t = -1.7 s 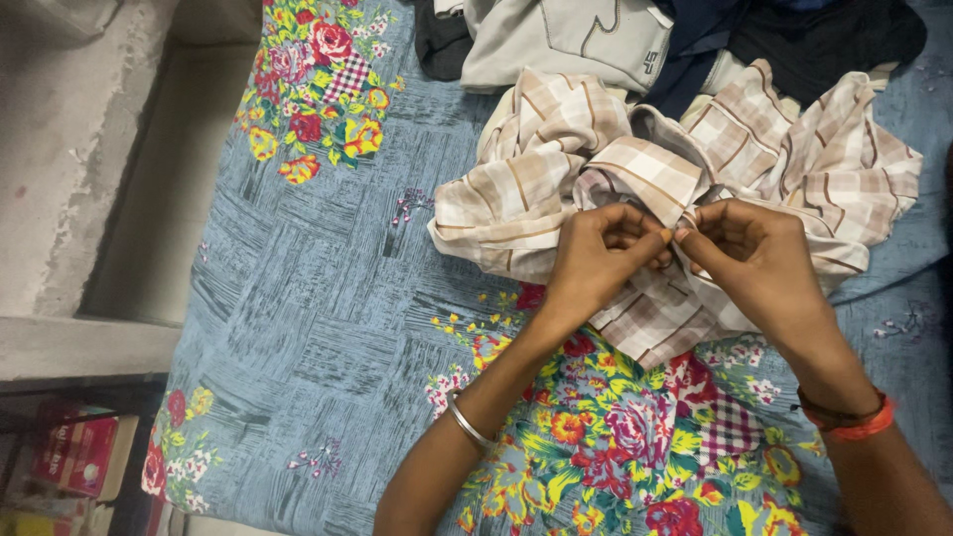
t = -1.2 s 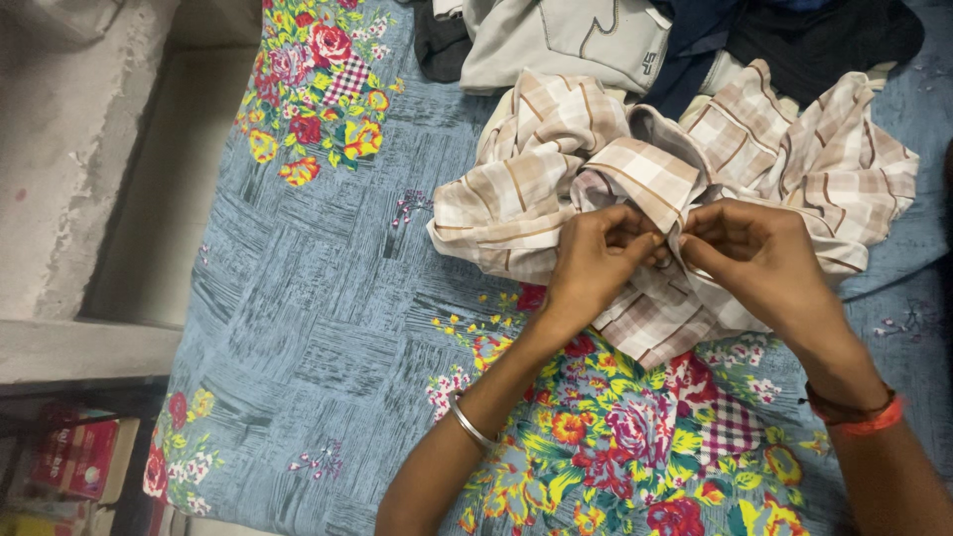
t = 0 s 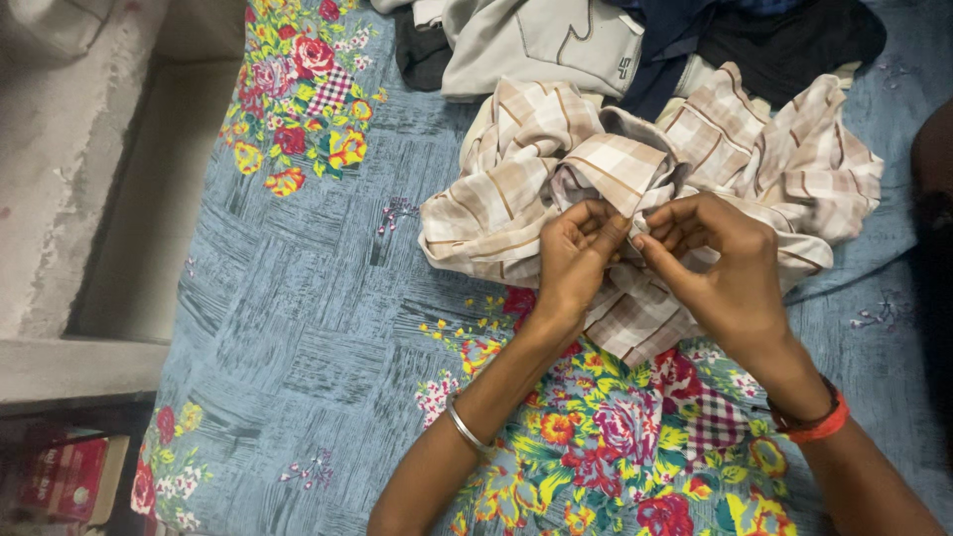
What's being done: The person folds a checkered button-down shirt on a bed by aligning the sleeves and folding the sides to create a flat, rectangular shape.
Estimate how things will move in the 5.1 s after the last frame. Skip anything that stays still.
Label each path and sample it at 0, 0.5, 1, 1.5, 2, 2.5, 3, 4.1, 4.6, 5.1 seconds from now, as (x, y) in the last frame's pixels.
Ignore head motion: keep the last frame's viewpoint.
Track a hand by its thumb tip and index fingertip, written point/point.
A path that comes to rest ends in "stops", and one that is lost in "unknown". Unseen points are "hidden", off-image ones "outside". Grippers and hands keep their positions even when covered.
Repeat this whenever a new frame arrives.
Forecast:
beige and white checkered shirt: (649, 197) (651, 195) (654, 193) (653, 198) (666, 213) (660, 213) (665, 206) (661, 198) (659, 199) (658, 208)
left hand: (624, 218)/(625, 224) (639, 217)/(630, 223) (654, 220)/(660, 206) (561, 222)/(586, 133) (521, 174)/(524, 155) (520, 172)/(521, 149) (672, 292)/(647, 277) (684, 261)/(679, 264) (656, 242)/(648, 246) (592, 194)/(597, 201)
right hand: (642, 241)/(655, 222) (659, 240)/(657, 229) (663, 239)/(677, 220) (823, 176)/(807, 188) (759, 175)/(756, 158) (687, 247)/(719, 229) (699, 205)/(700, 207) (688, 235)/(681, 199) (664, 245)/(680, 184) (680, 252)/(688, 237)

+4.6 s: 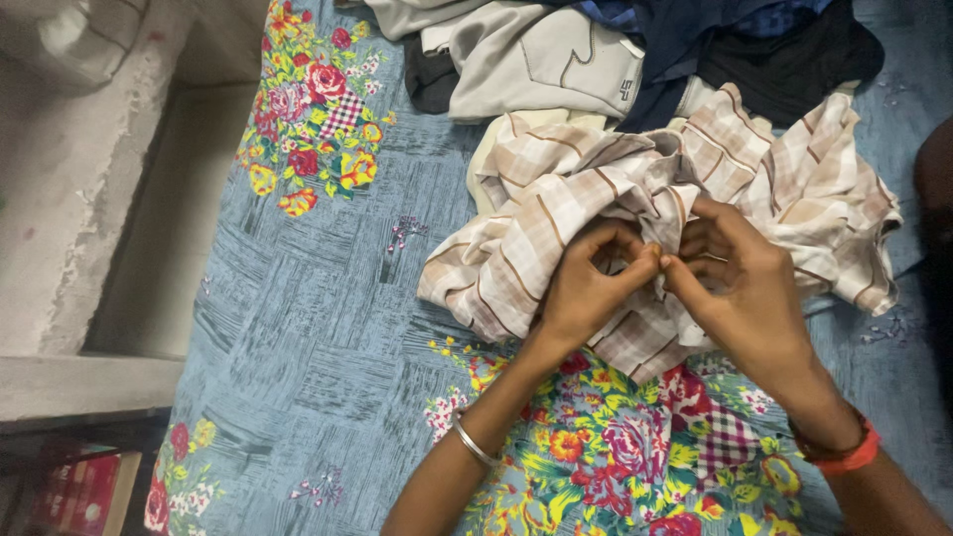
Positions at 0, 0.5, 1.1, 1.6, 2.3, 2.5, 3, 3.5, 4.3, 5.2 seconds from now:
left hand: (657, 257)/(649, 262) (593, 211)/(598, 218) (631, 223)/(634, 228) (666, 252)/(655, 247) (667, 253)/(661, 250) (668, 256)/(664, 250) (669, 255)/(662, 249) (665, 246)/(661, 240) (648, 237)/(644, 255) (661, 246)/(651, 250)
right hand: (664, 260)/(678, 201) (680, 267)/(687, 252) (672, 277)/(665, 278) (696, 239)/(715, 234) (691, 263)/(692, 252) (691, 264)/(700, 263) (693, 267)/(686, 247) (689, 264)/(689, 243) (668, 276)/(671, 252) (679, 265)/(679, 240)

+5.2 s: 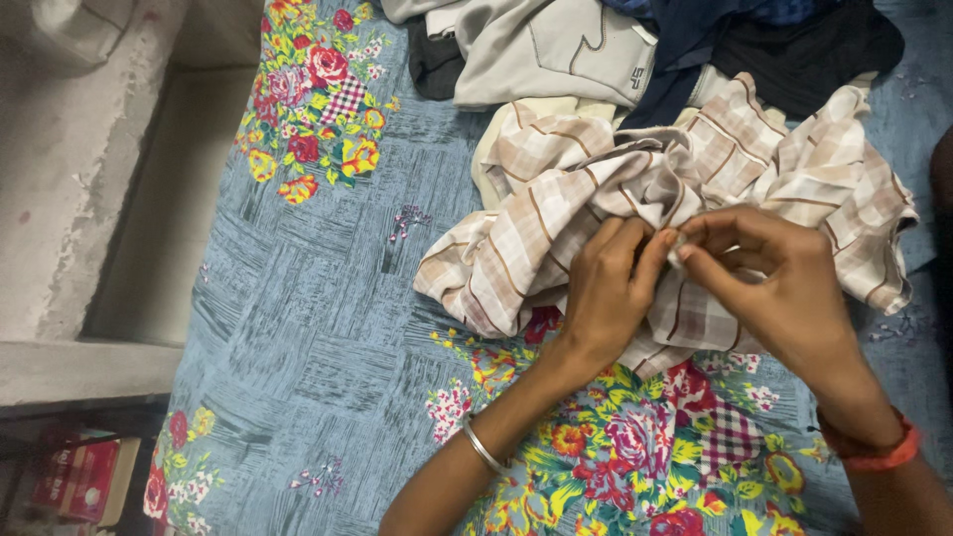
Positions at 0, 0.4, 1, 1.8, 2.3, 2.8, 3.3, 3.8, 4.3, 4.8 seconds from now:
beige and white checkered shirt: (664, 205) (665, 204) (666, 215) (669, 226) (672, 224) (670, 222) (670, 223) (675, 217) stops
left hand: (668, 237)/(657, 241) (676, 255)/(678, 240) (600, 229)/(614, 190) (584, 202)/(579, 194) (605, 243)/(613, 237) (614, 250)/(603, 224) (647, 265)/(625, 247) (682, 286)/(663, 262) (682, 274)/(662, 251) (677, 272)/(661, 252)
right hand: (686, 256)/(686, 230) (695, 244)/(705, 228) (762, 192)/(773, 189) (767, 209)/(763, 188) (759, 260)/(764, 251) (784, 307)/(805, 261) (778, 258)/(762, 242) (711, 275)/(703, 262) (707, 272)/(696, 259) (703, 270)/(698, 257)

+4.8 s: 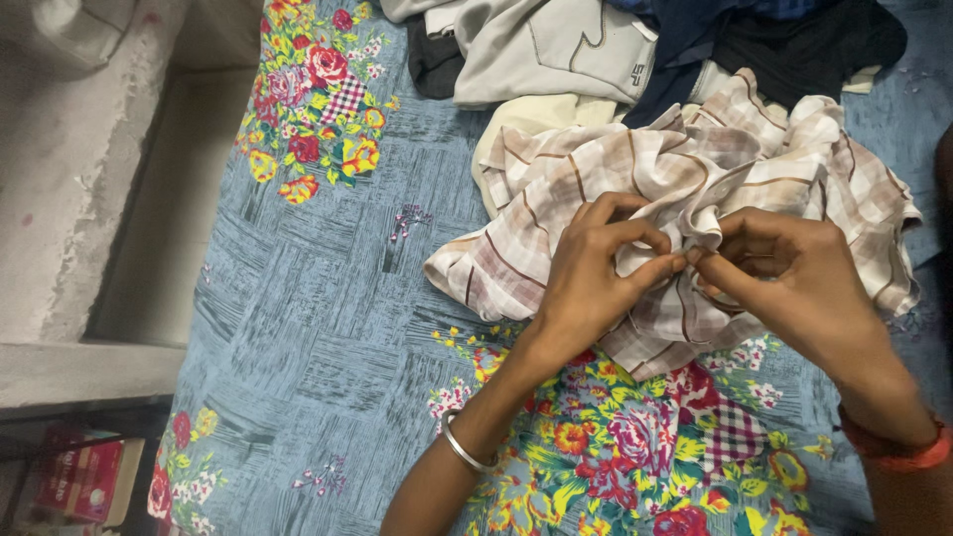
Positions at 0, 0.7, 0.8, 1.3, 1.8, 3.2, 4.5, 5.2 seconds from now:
beige and white checkered shirt: (676, 211) (670, 214) (670, 214) (670, 214) (672, 211) (669, 212) (680, 213) (630, 200)
left hand: (677, 266)/(661, 246) (660, 259)/(648, 246) (659, 259)/(650, 246) (656, 256)/(661, 248) (696, 265)/(664, 245) (670, 261)/(670, 229) (520, 195)/(521, 158) (514, 143)/(445, 110)
right hand: (703, 264)/(698, 251) (698, 269)/(689, 253) (692, 268)/(689, 253) (686, 262)/(693, 242) (689, 259)/(700, 249) (699, 240)/(709, 219) (710, 230)/(709, 151) (715, 168)/(777, 59)

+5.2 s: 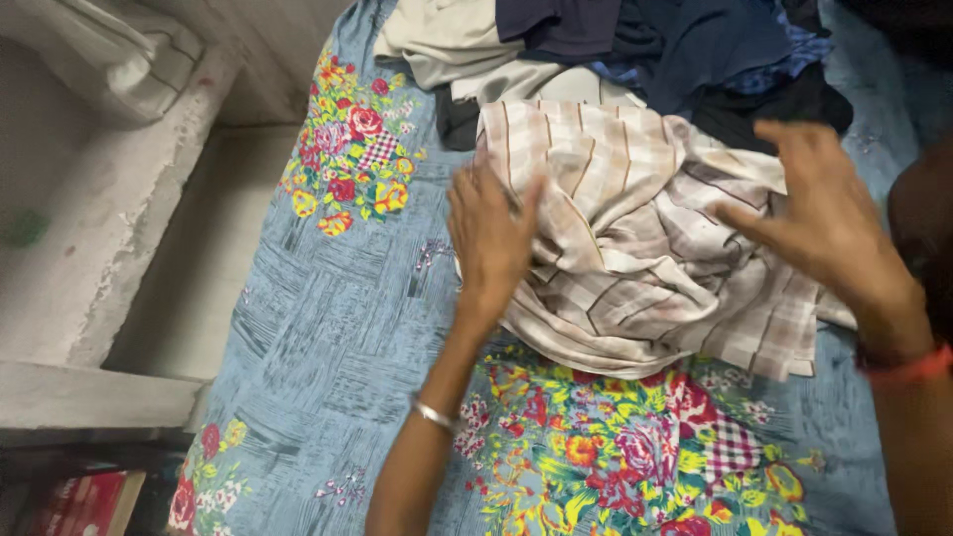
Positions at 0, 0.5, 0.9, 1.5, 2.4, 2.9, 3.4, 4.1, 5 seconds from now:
beige and white checkered shirt: (643, 238) (667, 242) (655, 250) (651, 261) stops
left hand: (542, 186)/(482, 157) (499, 213)/(507, 202) (479, 231)/(443, 205) (524, 291)/(536, 252) (663, 293)/(647, 278) (653, 281)/(654, 281) (656, 295)/(660, 290) (658, 300)/(658, 295) (650, 300)/(652, 295)
right hand: (717, 213)/(766, 125) (787, 325)/(805, 261) (714, 319)/(740, 287) (716, 365)/(718, 343) (704, 272)/(696, 279) (708, 272)/(710, 276) (680, 292)/(688, 291) (668, 300)/(681, 294) (660, 309)/(670, 300)

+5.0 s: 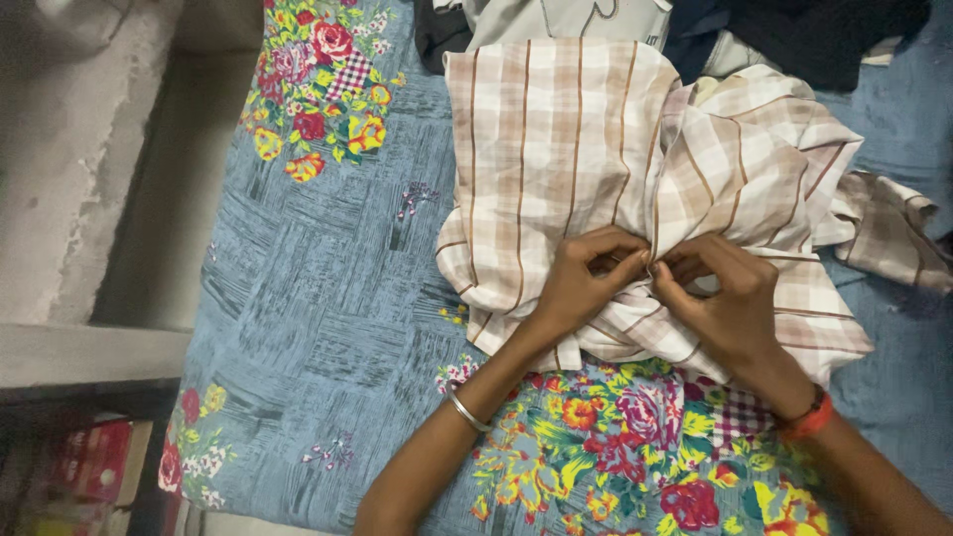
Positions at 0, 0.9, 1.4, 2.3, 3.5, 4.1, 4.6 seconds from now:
beige and white checkered shirt: (649, 217) (644, 221) (638, 219) (662, 228) (656, 245) stops
left hand: (647, 259)/(650, 252) (640, 265)/(626, 265) (635, 256)/(632, 262) (627, 256)/(619, 251) (654, 339)/(630, 334) (676, 329)/(674, 307) (672, 309)/(662, 272)
right hand: (659, 269)/(670, 258) (664, 265)/(662, 262) (643, 278)/(659, 257) (701, 268)/(711, 245) (737, 352)/(730, 349) (690, 312)/(701, 308) (680, 317)/(705, 328)

